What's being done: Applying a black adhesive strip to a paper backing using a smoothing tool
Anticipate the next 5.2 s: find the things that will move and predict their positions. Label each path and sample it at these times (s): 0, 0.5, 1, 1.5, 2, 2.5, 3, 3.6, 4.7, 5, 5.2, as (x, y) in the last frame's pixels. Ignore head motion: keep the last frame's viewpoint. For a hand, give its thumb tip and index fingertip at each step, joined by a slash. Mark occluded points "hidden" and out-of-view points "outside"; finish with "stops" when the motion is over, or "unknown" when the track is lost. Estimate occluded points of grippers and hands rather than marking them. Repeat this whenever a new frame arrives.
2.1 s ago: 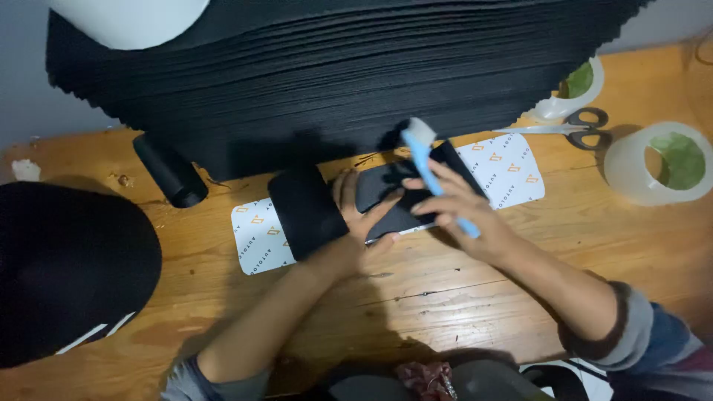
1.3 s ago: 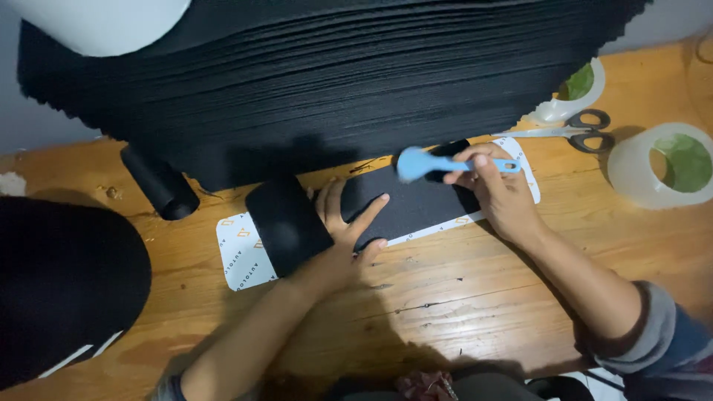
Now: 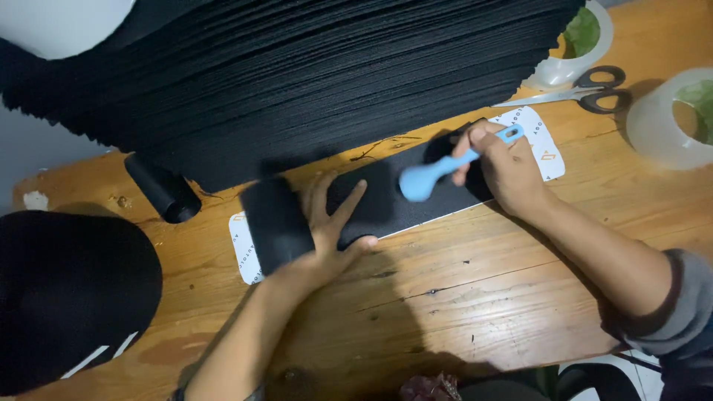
light blue brush: (452, 165) (450, 171) (458, 181) (457, 142) (455, 139) (455, 133) (445, 146) (439, 165) (442, 170) (436, 155) (434, 167)
white printed paper backing: (539, 147) (532, 145) (544, 144) (554, 145) stops
left hand: (374, 236)/(362, 184) (374, 225)/(362, 178) (366, 243)/(365, 195) (357, 251)/(349, 192) (337, 250)/(329, 192) (339, 249)/(334, 190) stops
right hand: (470, 135)/(454, 154) (467, 139)/(449, 159) (469, 145)/(456, 170) (484, 117)/(463, 133) (479, 120)/(460, 135) (485, 114)/(465, 125) (468, 129)/(451, 138) (458, 136)/(434, 156) (462, 141)/(443, 159) (461, 141)/(440, 147) (458, 148)/(434, 159)

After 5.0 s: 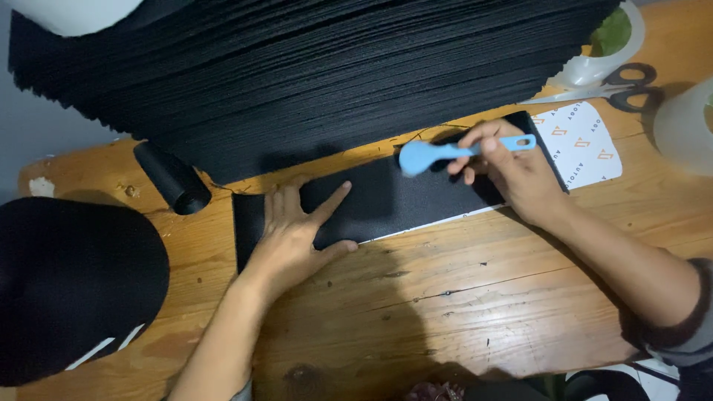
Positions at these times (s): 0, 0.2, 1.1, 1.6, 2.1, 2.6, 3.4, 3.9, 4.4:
light blue brush: (457, 151) (455, 164) (453, 155) (447, 166) (447, 175) (452, 192) (481, 135) (466, 169) (474, 164)
black fabric strip: (390, 197) (391, 199) (392, 198) (389, 200) (384, 200) (387, 195) (417, 190) (406, 192) (410, 193)
white printed paper backing: (582, 145) (582, 145) (582, 145) (582, 145) (582, 145) (582, 145) (606, 142) (606, 139) (599, 139)
left hand: (350, 249)/(348, 184) (352, 246)/(349, 184) (355, 249)/(350, 184) (348, 249)/(347, 186) (350, 247)/(349, 185) (351, 247)/(349, 188) (380, 241)/(372, 182) (396, 240)/(389, 179) (388, 240)/(373, 185)
right hand: (484, 138)/(461, 144) (482, 145)/(454, 156) (477, 148)/(456, 150) (467, 159)/(451, 164) (465, 161)/(450, 167) (467, 169)/(452, 182) (523, 108)/(486, 124) (483, 139)/(466, 156) (498, 132)/(481, 155)

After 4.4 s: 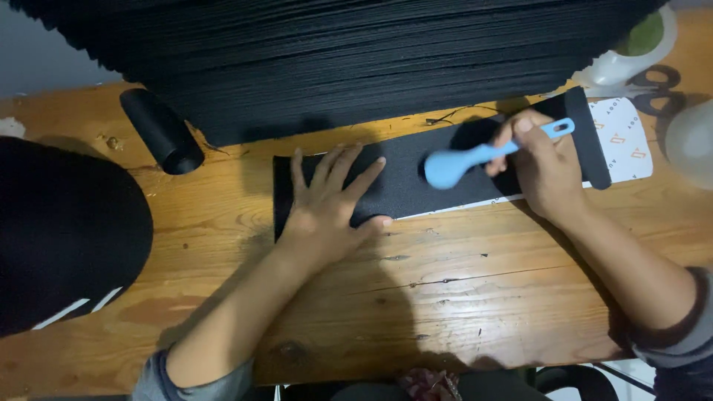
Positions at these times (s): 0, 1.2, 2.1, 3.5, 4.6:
light blue brush: (488, 153) (476, 138) (459, 190) (458, 144) (466, 184)
black fabric strip: (418, 176) (431, 177) (434, 170) (446, 178) (443, 168)
white printed paper backing: (622, 139) (624, 142) (623, 143) (629, 141) (636, 141)
left hand: (390, 222)/(380, 164) (381, 223)/(379, 161) (382, 221)/(380, 159) (393, 220)/(390, 164) (367, 232)/(374, 165)
right hand: (519, 122)/(495, 144) (509, 123)/(487, 126) (473, 169)/(460, 183) (495, 134)/(474, 134) (492, 154)/(475, 172)

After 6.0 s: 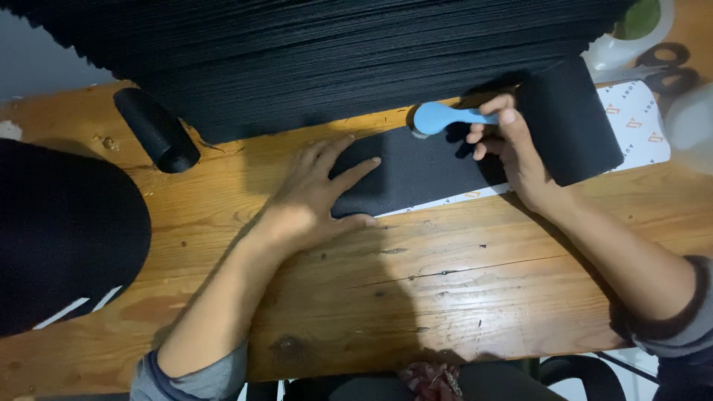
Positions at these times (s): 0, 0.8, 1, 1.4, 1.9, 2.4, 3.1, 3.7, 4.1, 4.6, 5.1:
light blue brush: (460, 116) (457, 130) (458, 130) (465, 122) (462, 138) (463, 117) (441, 120) (431, 131) (423, 173) (423, 147) (428, 124)
black fabric strip: (451, 163) (454, 164) (460, 162) (462, 159) (462, 166) (457, 159) (446, 166) (461, 172) (493, 148) (467, 173) (454, 166)
white printed paper backing: (635, 124) (635, 124) (635, 124) (635, 124) (635, 124) (635, 124) (630, 131) (649, 117) (638, 117) (637, 111) (621, 110)
left hand: (372, 220)/(375, 161) (373, 224)/(378, 167) (360, 230)/(368, 164) (346, 223)/(343, 143) (348, 221)/(342, 145) (352, 227)/(341, 148) (352, 231)/(345, 149) (355, 230)/(347, 145) (354, 226)/(348, 146) (354, 222)/(348, 145) (354, 206)/(347, 141)
right hand: (505, 112)/(481, 111) (499, 120)/(474, 125) (503, 115)/(478, 123) (513, 107)/(487, 115) (509, 115)/(484, 126) (511, 106)/(486, 111) (477, 102)/(460, 108) (458, 119)/(444, 129) (438, 148)/(430, 162) (452, 126)/(435, 141) (418, 133)/(409, 148)

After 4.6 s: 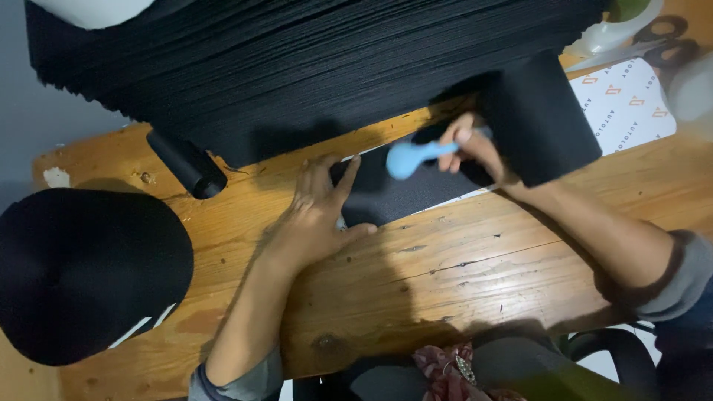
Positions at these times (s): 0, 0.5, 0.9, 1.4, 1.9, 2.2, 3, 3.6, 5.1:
light blue brush: (430, 150) (432, 129) (422, 136) (395, 184) (372, 191) (374, 175) (386, 156) (401, 143) (400, 152)
black fabric strip: (474, 170) (461, 166) (465, 168) (464, 194) (450, 193) (446, 191) (444, 191) (448, 183) (449, 191)
white printed paper backing: (624, 106) (607, 109) (553, 131) stops
left hand: (373, 227)/(359, 157) (372, 213)/(358, 154) (372, 218)/(355, 154) (369, 224)/(353, 158) (368, 228)/(353, 157) (372, 228)/(350, 154) (372, 230)/(337, 138) (374, 231)/(346, 147) (375, 232)/(347, 147)
right hand: (454, 128)/(441, 142) (424, 139)/(417, 152) (427, 151)/(418, 163) (420, 162)/(411, 172) (397, 174)/(391, 182) (399, 174)/(392, 182) (415, 154)/(409, 158) (407, 175)/(399, 185) (409, 167)/(401, 174)

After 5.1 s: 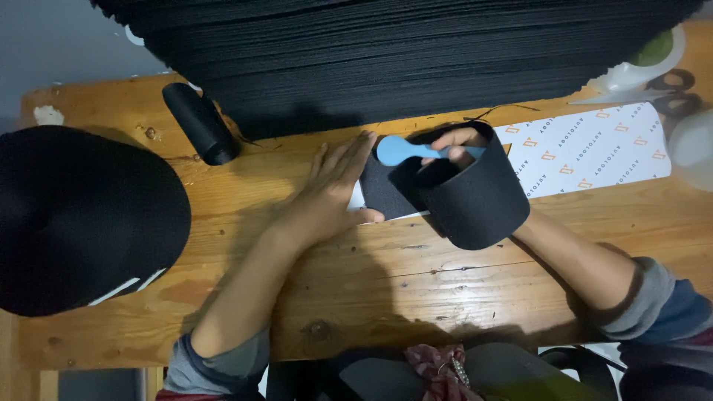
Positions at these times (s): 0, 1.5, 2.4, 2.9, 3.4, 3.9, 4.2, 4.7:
light blue brush: (421, 150) (464, 144) (466, 215) (488, 196) (518, 150) (571, 153) (595, 153) (577, 172)
black fabric strip: (466, 195) (457, 172) (433, 163) (434, 155) (431, 156) (435, 166) (388, 168) (387, 169)
white printed paper backing: (585, 148) (462, 197) (434, 210) (277, 214) (269, 208) (271, 217) stops
left hand: (386, 224)/(372, 137) (363, 209)/(357, 171) (406, 217)/(399, 182) (433, 214)/(447, 164) (429, 215)/(447, 175) (441, 223)/(456, 180) (440, 224)/(433, 196) (439, 224)/(433, 194)
right hand: (429, 166)/(418, 172) (506, 119)/(481, 133) (515, 136)/(478, 174) (570, 135)/(487, 187) (560, 99)/(522, 142) (602, 93)/(593, 128) (611, 87)/(593, 136) (594, 117)/(595, 110)

